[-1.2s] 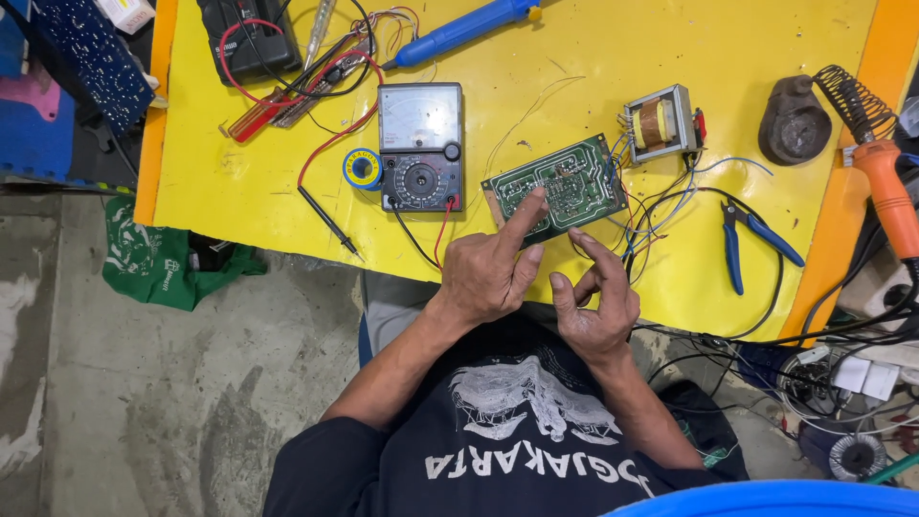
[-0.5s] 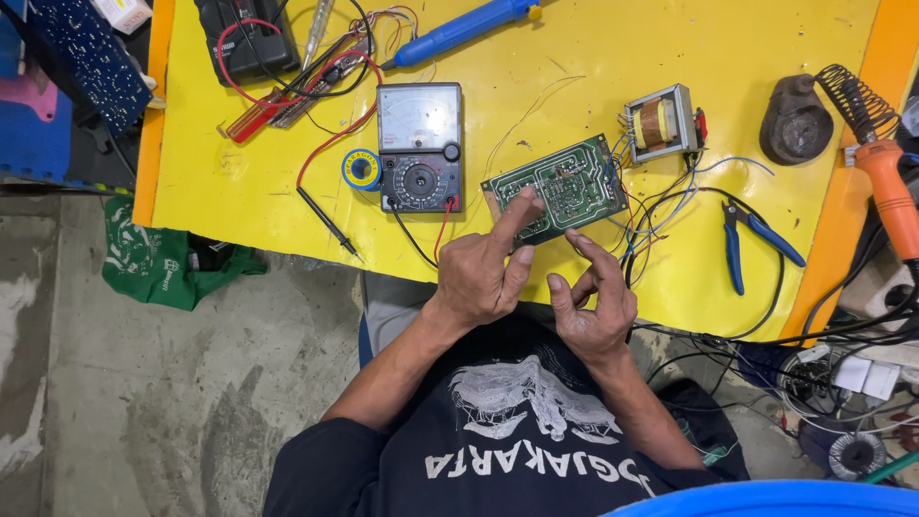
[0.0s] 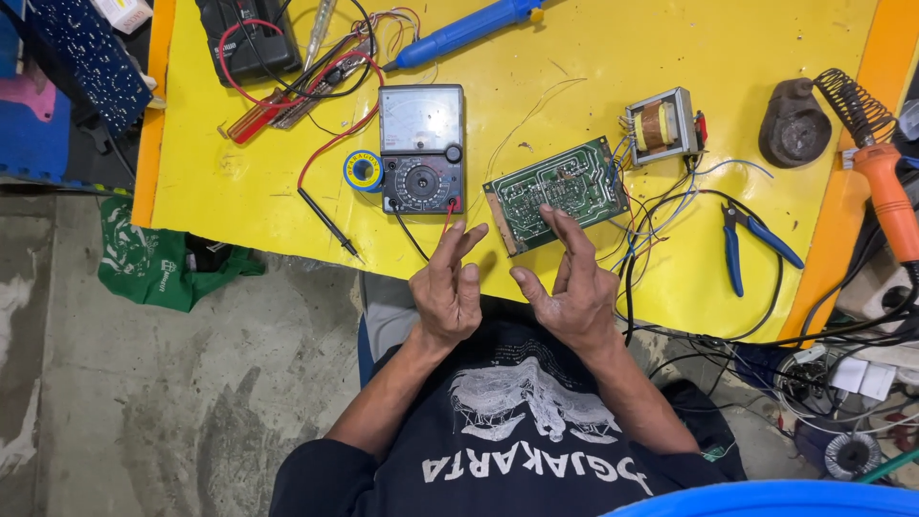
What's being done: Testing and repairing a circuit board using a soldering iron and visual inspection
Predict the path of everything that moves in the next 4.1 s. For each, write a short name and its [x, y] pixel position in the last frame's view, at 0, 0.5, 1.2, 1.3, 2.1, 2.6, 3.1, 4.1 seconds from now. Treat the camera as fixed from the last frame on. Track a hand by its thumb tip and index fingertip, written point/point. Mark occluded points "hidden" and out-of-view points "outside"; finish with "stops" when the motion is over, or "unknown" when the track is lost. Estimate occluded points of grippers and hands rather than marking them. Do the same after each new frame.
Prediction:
left hand: [469, 269]/[465, 223] [463, 263]/[462, 221] [471, 259]/[470, 220] [472, 259]/[471, 220] [470, 262]/[470, 224] [470, 261]/[470, 226] [485, 276]/[478, 235] [500, 282]/[482, 243]
right hand: [518, 266]/[563, 215] [593, 249]/[633, 219] [593, 248]/[633, 221] [593, 248]/[633, 221] [585, 253]/[623, 224] [583, 253]/[620, 225] [579, 252]/[620, 222] [578, 264]/[613, 234]

